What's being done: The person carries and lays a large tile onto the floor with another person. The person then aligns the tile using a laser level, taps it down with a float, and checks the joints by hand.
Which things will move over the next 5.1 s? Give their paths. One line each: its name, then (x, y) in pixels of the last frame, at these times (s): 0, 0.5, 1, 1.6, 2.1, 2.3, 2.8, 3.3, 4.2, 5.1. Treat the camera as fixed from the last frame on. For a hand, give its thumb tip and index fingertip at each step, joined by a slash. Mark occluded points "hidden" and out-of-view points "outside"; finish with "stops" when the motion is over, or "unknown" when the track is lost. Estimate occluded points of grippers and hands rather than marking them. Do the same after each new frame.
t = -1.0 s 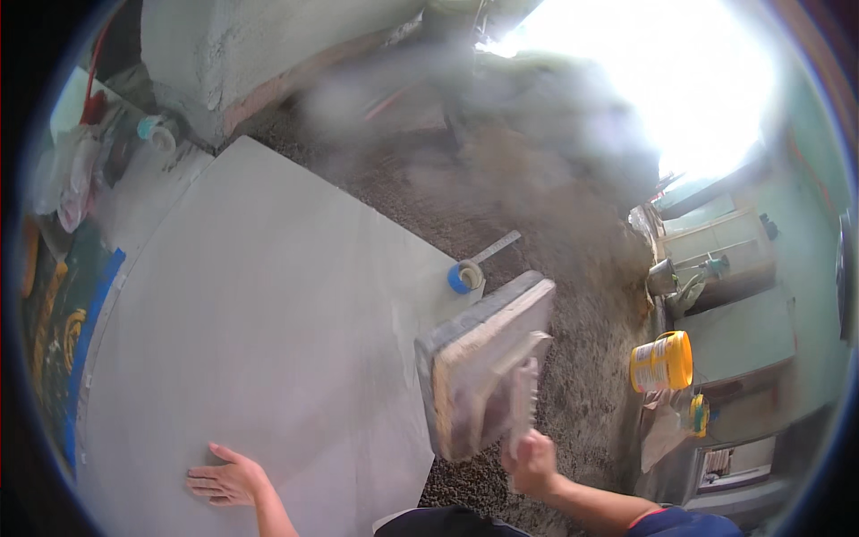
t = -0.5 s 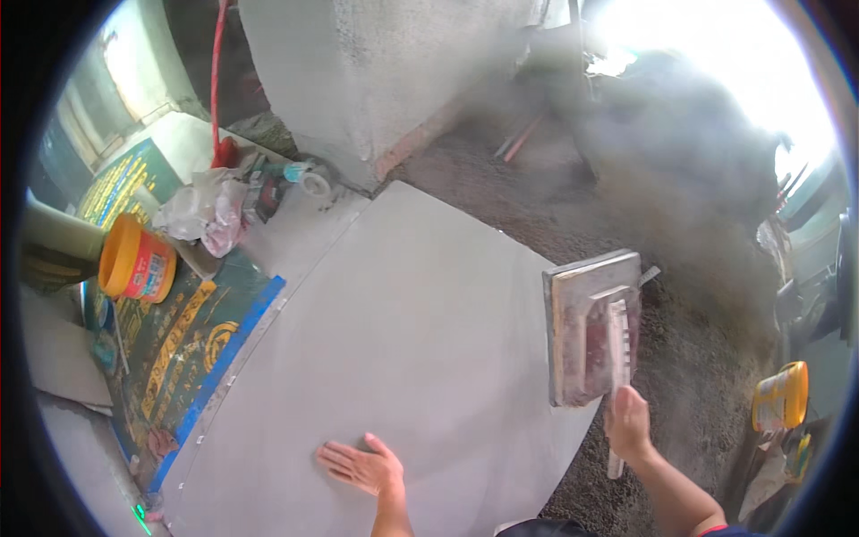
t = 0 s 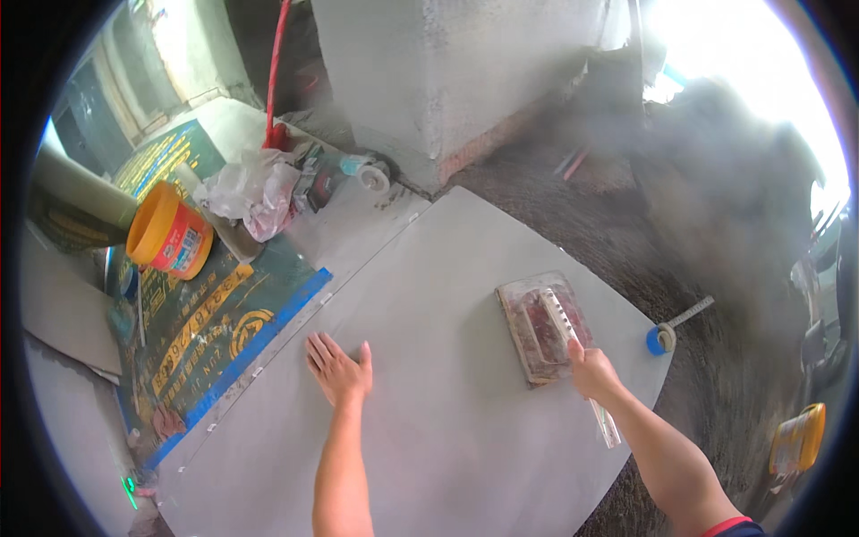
left hand: (363, 346)/(319, 335) (357, 337)/(319, 323) (345, 353)/(308, 338) (346, 362)/(311, 342) (407, 266)/(384, 238) (411, 280)/(387, 248) (403, 270)/(377, 243) (407, 315)/(376, 285) (308, 425)/(272, 401) (255, 462)/(222, 450)
right hand: (571, 339)/(576, 377) (579, 342)/(588, 374) (457, 254)/(460, 236) (431, 236)/(434, 217) (438, 233)/(439, 217) (438, 232)/(439, 217) (440, 238)/(442, 220) (436, 261)/(446, 238) (434, 294)/(449, 267) (367, 388)/(380, 354)

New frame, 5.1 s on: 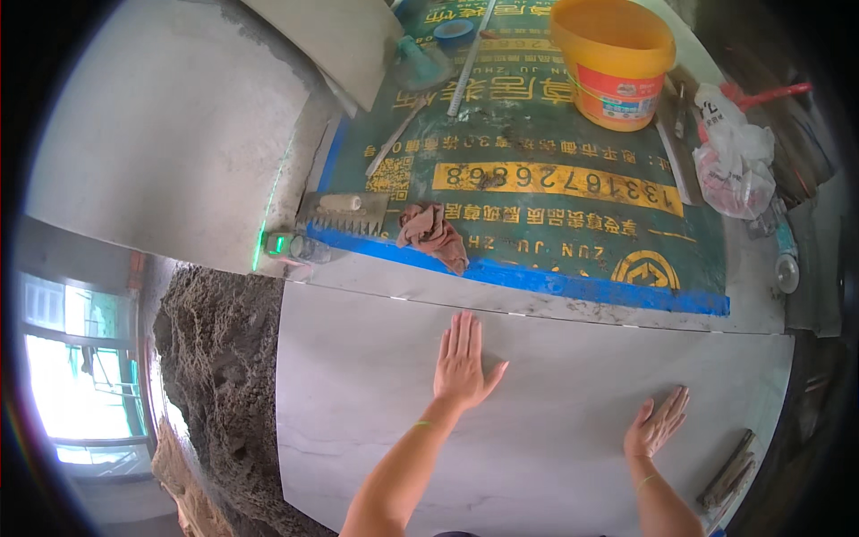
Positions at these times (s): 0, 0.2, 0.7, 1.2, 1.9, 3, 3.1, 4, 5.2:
white plastic bag with red contents: (733, 158) (733, 158) (733, 158) (733, 158) (733, 158) (793, 336) outside outside (394, 475)
left hand: (502, 361)/(471, 315) (482, 346)/(448, 301) (447, 364)/(420, 326) (383, 314)/(350, 289) (431, 271)/(416, 248) unknown
right hand: (650, 400)/(680, 388) (653, 401)/(683, 388) (656, 401)/(687, 387) (664, 400)/(692, 386) (627, 403)/(666, 376) (651, 375)/(682, 352) (643, 396)/(678, 372) outside outside

